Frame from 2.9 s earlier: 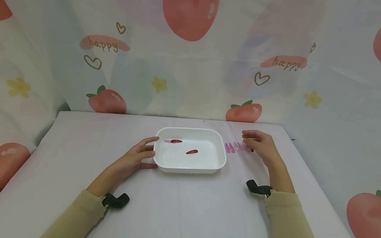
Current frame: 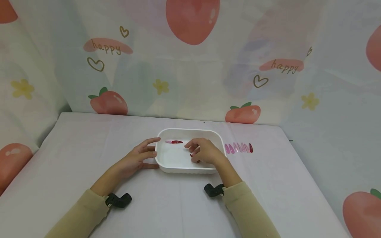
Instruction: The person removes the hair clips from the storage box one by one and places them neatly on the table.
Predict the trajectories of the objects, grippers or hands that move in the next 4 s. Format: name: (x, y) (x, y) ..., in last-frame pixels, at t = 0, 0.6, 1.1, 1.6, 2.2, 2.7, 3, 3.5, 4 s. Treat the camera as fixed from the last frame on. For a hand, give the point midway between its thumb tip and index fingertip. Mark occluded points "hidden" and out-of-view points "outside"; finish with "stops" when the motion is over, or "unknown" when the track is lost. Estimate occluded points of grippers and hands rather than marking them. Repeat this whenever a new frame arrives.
red hair clip: (192, 155) (193, 146) (206, 143) (222, 140) (241, 137) (250, 140) (255, 142) (256, 148) (256, 149)
right hand: (196, 154) (196, 145) (209, 138) (227, 136) (245, 131) (255, 133) (260, 136) (261, 143) (262, 141)

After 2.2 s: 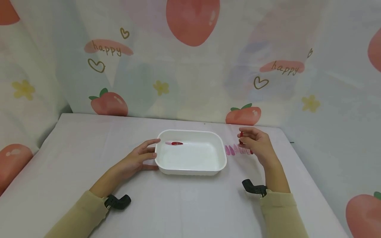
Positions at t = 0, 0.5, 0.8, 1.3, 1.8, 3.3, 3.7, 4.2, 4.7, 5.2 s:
red hair clip: (241, 139) (250, 141) (255, 144) (257, 149) stops
red hair clip: (177, 143) (177, 143) (177, 143) (177, 143) (177, 143) (177, 143) (176, 143) (180, 152) (184, 150) (177, 154)
light pink hair clip: (169, 143) (169, 143) (169, 143) (169, 143) (169, 143) (169, 143) (169, 143) (177, 156) (182, 160) (180, 159)
right hand: (245, 133) (256, 134) (260, 138) (262, 144) (263, 142) (186, 129) (180, 145) (186, 151) stops

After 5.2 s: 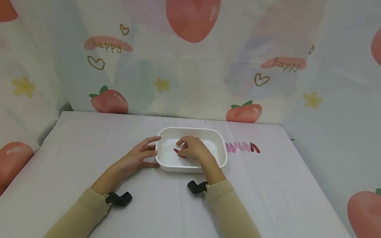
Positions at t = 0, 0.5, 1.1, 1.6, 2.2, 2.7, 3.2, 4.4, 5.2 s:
red hair clip: (178, 152) (177, 148) (181, 137) (183, 136) (199, 137) (210, 138) (228, 135) (261, 141) (261, 148)
right hand: (186, 150) (187, 151) (186, 134) (189, 132) (204, 133) (215, 135) (232, 130) (266, 137) (267, 139)

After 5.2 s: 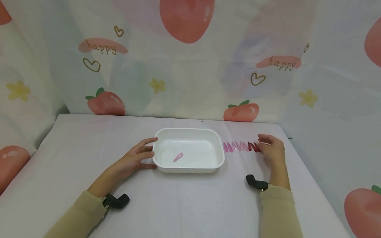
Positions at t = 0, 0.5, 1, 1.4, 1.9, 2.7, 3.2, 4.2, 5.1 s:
light pink hair clip: (178, 157) (178, 157) (178, 157) (178, 157) (178, 157) (178, 157) (176, 153) (189, 138) (202, 132)
right hand: (264, 138) (235, 129) (213, 132) (201, 124) (186, 133) (184, 157) (183, 153) (193, 135) (207, 129)

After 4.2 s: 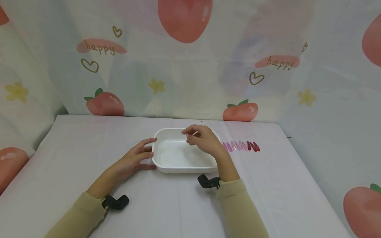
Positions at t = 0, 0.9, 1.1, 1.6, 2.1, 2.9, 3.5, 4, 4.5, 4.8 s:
light pink hair clip: (188, 138) (201, 132) (202, 132) (210, 130) (217, 130) (222, 131) (220, 134) (219, 136) (221, 137) hidden
right hand: (192, 135) (206, 129) (207, 128) (215, 125) (222, 123) (227, 124) (224, 127) (224, 130) (224, 133) unknown

